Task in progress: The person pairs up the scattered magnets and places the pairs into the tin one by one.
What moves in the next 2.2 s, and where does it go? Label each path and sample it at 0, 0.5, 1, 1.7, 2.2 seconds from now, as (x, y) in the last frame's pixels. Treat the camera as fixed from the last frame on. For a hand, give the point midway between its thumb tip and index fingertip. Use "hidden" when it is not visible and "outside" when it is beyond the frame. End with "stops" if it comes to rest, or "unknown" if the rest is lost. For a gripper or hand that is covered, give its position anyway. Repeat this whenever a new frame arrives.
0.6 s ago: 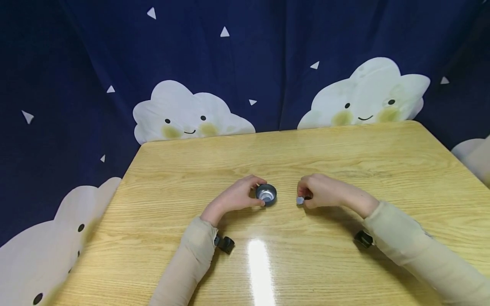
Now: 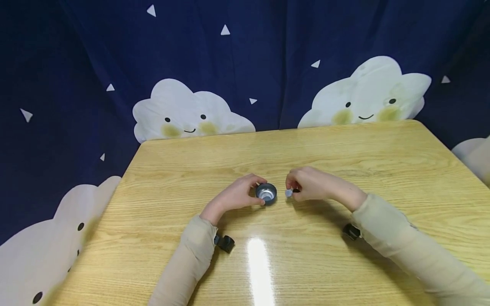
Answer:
small hexagonal gray-blue magnet pair: (289, 193) (276, 189) (268, 190) (265, 191) (263, 194)
right hand: (294, 193) (281, 189) (273, 188) (269, 190) (268, 192)

